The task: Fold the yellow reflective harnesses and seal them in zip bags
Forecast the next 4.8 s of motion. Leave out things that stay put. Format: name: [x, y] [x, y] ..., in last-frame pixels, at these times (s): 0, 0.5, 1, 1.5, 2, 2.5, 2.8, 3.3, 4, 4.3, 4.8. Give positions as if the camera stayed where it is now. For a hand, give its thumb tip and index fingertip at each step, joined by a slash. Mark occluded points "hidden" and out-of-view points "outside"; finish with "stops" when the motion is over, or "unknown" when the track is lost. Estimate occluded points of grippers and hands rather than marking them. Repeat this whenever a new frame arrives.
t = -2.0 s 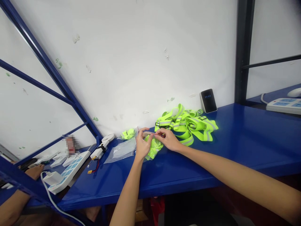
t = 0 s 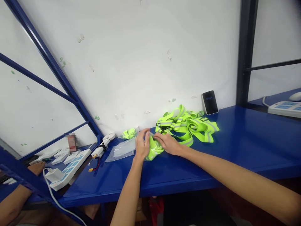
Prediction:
zip bag with folded yellow harness: [154, 147] [135, 129] stops
yellow reflective harness: [175, 125] [175, 125] [174, 128] [164, 135] [164, 142] [164, 144] [165, 142] [160, 141] [155, 122] [161, 136] [170, 156]
left hand: [147, 133]/[150, 131] [135, 138]/[134, 136] [139, 139]/[138, 136] [152, 137]/[155, 134] [159, 140]/[158, 131] [158, 135]/[146, 123] [163, 137]/[158, 128] [152, 128]/[151, 125] [137, 91]/[134, 84] [152, 109]/[153, 107] [158, 133]/[158, 132]
right hand: [156, 138]/[154, 140] [149, 111]/[151, 112] [170, 140]/[172, 133] [155, 152]/[159, 152] [164, 135]/[159, 128] [161, 132]/[156, 127] [166, 121]/[163, 121] [158, 129]/[156, 128] [146, 86]/[146, 85] [150, 107]/[150, 104] [157, 130]/[154, 125]

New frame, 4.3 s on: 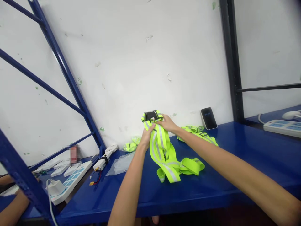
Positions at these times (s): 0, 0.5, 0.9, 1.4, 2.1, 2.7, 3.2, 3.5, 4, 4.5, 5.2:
yellow reflective harness: [164, 151] [173, 172] [172, 171] [173, 172] [174, 166] [169, 159] [168, 159] [166, 154] [164, 151] [165, 149] [168, 150]
left hand: [156, 124]/[156, 122] [160, 147]/[160, 146] [160, 149]/[160, 147] unknown
right hand: [154, 122]/[153, 119] [160, 144]/[156, 139] [163, 142]/[159, 136] [164, 148]/[158, 140] [163, 140]/[159, 145] [166, 143]/[163, 135] [166, 146]/[159, 140] [163, 142]/[161, 135] [163, 149]/[162, 145] [165, 147]/[162, 139] [169, 145]/[166, 142]

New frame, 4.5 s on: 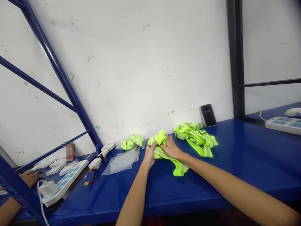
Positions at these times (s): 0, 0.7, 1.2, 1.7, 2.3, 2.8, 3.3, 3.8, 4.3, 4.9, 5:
yellow reflective harness: [162, 148] [165, 148] [161, 145] [160, 143] [160, 142] [160, 146] [163, 145] [163, 146] [163, 140] [165, 137] [165, 138]
left hand: [156, 141]/[156, 138] [160, 145]/[159, 139] [158, 144]/[153, 138] [159, 146]/[151, 137] [155, 143]/[150, 135] [153, 139]/[159, 139] [159, 141]/[157, 138] [158, 142]/[156, 136] [160, 141]/[158, 138] [167, 144]/[166, 152] [166, 145]/[166, 153]
right hand: [162, 145]/[159, 137] [166, 144]/[163, 140] [163, 138]/[160, 137] [161, 140]/[164, 136] [162, 140]/[165, 137] [161, 146]/[161, 140] [164, 137]/[167, 134] [161, 146]/[158, 135] [163, 138]/[164, 128] [167, 136]/[166, 127] [167, 136]/[166, 128]

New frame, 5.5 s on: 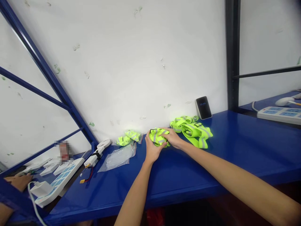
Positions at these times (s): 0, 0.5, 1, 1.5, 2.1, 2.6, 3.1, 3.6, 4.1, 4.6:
yellow reflective harness: [159, 137] [156, 140] [156, 142] [154, 141] [156, 141] [156, 142] [157, 140] [159, 138] [158, 138] [160, 133]
clear zip bag: hidden hidden hidden hidden hidden hidden hidden [124, 152] [137, 143] [137, 150]
left hand: [165, 142]/[150, 130] [159, 139]/[153, 133] [158, 143]/[152, 137] [156, 141]/[151, 134] [149, 134]/[150, 138] [147, 135]/[149, 139] [150, 138]/[150, 133] [134, 154]/[130, 143] [142, 147]/[136, 133] [158, 142]/[151, 131]
right hand: [161, 134]/[157, 129] [159, 132]/[154, 134] [157, 139]/[153, 135] [153, 150]/[150, 139] [154, 146]/[150, 134] [155, 145]/[149, 136] [159, 141]/[153, 138] [161, 137]/[156, 135] [160, 135]/[156, 132] [163, 131]/[159, 127]

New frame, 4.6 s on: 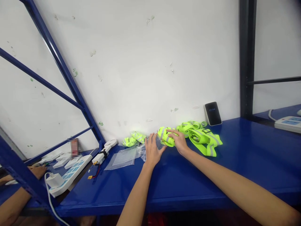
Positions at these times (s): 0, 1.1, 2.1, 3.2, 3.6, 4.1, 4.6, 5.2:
yellow reflective harness: [166, 137] [165, 143] [167, 144] [172, 134] [171, 145] [170, 146] [168, 147] [166, 147]
clear zip bag: [143, 151] [142, 156] [145, 156] [153, 152] [150, 155] [148, 158] [144, 158] [143, 158]
left hand: [165, 146]/[158, 134] [166, 153]/[157, 138] [169, 157]/[156, 140] [168, 155]/[155, 140] [171, 161]/[159, 141] [172, 160]/[161, 143] stops
right hand: [170, 135]/[166, 131] [170, 143]/[162, 141] [173, 143]/[164, 143] [179, 132]/[174, 129] [177, 140]/[172, 138] [174, 143]/[167, 143] [171, 146]/[164, 146] [164, 147]/[163, 146]

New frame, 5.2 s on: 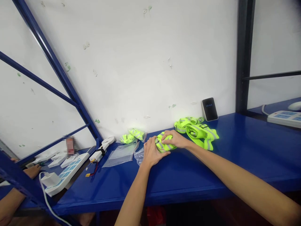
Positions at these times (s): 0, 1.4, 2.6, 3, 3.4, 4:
yellow reflective harness: [165, 143] [164, 145] [167, 151] [159, 150] [149, 150] [157, 151]
clear zip bag: [142, 154] [144, 153] [150, 151] [152, 150] [152, 150] [159, 149]
left hand: [169, 153]/[158, 138] [172, 153]/[161, 136] [175, 154]/[171, 142] [173, 151]/[171, 143] [178, 152]/[171, 134] [160, 133]/[163, 139]
right hand: [162, 143]/[161, 142] [163, 135]/[160, 137] [168, 151]/[158, 146] [162, 151]/[157, 147] [163, 147]/[163, 147] [164, 136]/[166, 140]

